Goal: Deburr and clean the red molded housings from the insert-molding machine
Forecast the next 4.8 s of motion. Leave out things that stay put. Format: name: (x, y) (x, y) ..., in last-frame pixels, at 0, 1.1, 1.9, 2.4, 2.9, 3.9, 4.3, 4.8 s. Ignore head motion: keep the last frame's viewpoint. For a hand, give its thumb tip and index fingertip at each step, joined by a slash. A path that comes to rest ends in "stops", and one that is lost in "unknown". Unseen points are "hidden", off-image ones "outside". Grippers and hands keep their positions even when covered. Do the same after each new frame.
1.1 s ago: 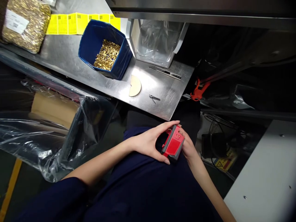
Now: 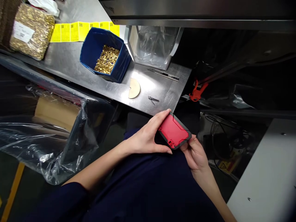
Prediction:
red and black molded housing: (174, 131) (172, 130) (162, 139) (156, 133) (157, 133) (159, 132) (160, 132) (162, 133)
left hand: (171, 157)/(172, 111) (161, 116)/(167, 109) (157, 113)/(170, 125) (147, 112)/(161, 117) (154, 124)/(156, 118) (152, 119)/(157, 123) (157, 122)/(160, 121) (164, 144)/(165, 120)
right hand: (189, 134)/(182, 139) (181, 135)/(174, 136) (157, 136)/(161, 121) (162, 137)/(164, 121) (156, 142)/(156, 125) (161, 139)/(157, 127) (163, 134)/(158, 127) (173, 127)/(162, 127)

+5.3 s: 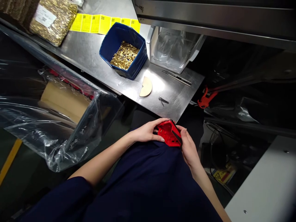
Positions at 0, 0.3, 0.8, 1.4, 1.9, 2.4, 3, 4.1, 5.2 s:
red and black molded housing: (170, 133) (170, 133) (160, 130) (133, 145) (139, 147) (159, 141) (160, 145) stops
beige half-round deburring pad: (146, 87) (146, 87) (146, 87) (146, 87) (157, 94) (172, 146) (173, 150) (165, 147) (171, 151)
left hand: (167, 142)/(172, 120) (166, 142)/(171, 120) (142, 123)/(156, 108) (132, 126)/(146, 127) (136, 127)/(149, 128) (155, 113)/(166, 123) (162, 118)/(175, 134) (164, 124)/(173, 136) (166, 124)/(175, 139)
right hand: (183, 129)/(175, 127) (182, 134)/(181, 129) (165, 136)/(162, 122) (147, 90)/(155, 84) (151, 93)/(155, 96) (175, 151)/(174, 151) (179, 157)/(178, 157) (168, 151)/(171, 154) (174, 156)/(173, 154)

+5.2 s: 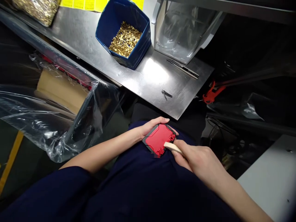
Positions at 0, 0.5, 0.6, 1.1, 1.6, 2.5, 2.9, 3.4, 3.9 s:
beige half-round deburring pad: (173, 147) (163, 144) (168, 132) (165, 132) (165, 136) (164, 146) (159, 145) (166, 144) (178, 142)
left hand: (168, 120)/(177, 135) (169, 117)/(173, 134) (167, 118)/(171, 133) (168, 120)/(168, 135) (169, 120)/(167, 134) (170, 121)/(170, 134) (172, 122)/(172, 136) (164, 121)/(171, 133) (180, 127)/(177, 140)
right hand: (176, 152)/(175, 151) (168, 144)/(170, 144) (168, 143)/(171, 141) (167, 140)/(169, 138) (166, 140)/(168, 138) (163, 147)/(169, 148) (166, 150)/(171, 150) (165, 145)/(166, 145) (182, 145)/(184, 146)

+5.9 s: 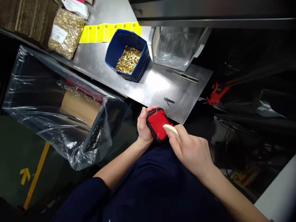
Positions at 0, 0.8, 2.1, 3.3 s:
red and black molded housing: (158, 125) (158, 124) (165, 154) (166, 158)
beige half-round deburring pad: (172, 132) (170, 132) (184, 137) (196, 148)
left hand: (143, 109)/(158, 110) (144, 109)/(155, 110) (167, 122)/(181, 141) (177, 127)/(184, 149)
right hand: (170, 139)/(171, 136) (167, 130)/(170, 132) (189, 142)/(186, 137) (199, 152)/(197, 151)

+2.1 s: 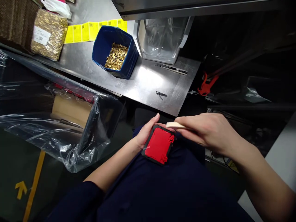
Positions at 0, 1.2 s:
beige half-round deburring pad: (175, 125) (187, 135)
left hand: (159, 113)/(174, 131) (167, 117)/(176, 138)
right hand: (180, 129)/(177, 125) (190, 138)/(189, 138)

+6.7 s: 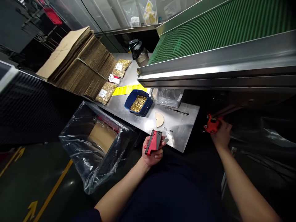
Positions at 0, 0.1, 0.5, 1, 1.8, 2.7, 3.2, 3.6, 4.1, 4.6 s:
red and black molded housing: (154, 142) (156, 144) (159, 145) (166, 157) (191, 149) (183, 148) stops
left hand: (152, 136)/(163, 137) (154, 136)/(165, 138) (156, 137)/(169, 140) (166, 146)/(174, 156) (176, 146)/(183, 142) (182, 156)/(178, 133) (179, 154)/(177, 133) (179, 154)/(178, 133) (179, 152)/(179, 135) (178, 151)/(179, 135)
right hand: (211, 128)/(220, 119) (210, 129)/(221, 120) (221, 136)/(223, 136) (174, 158)/(162, 142) (201, 154)/(193, 143) unknown

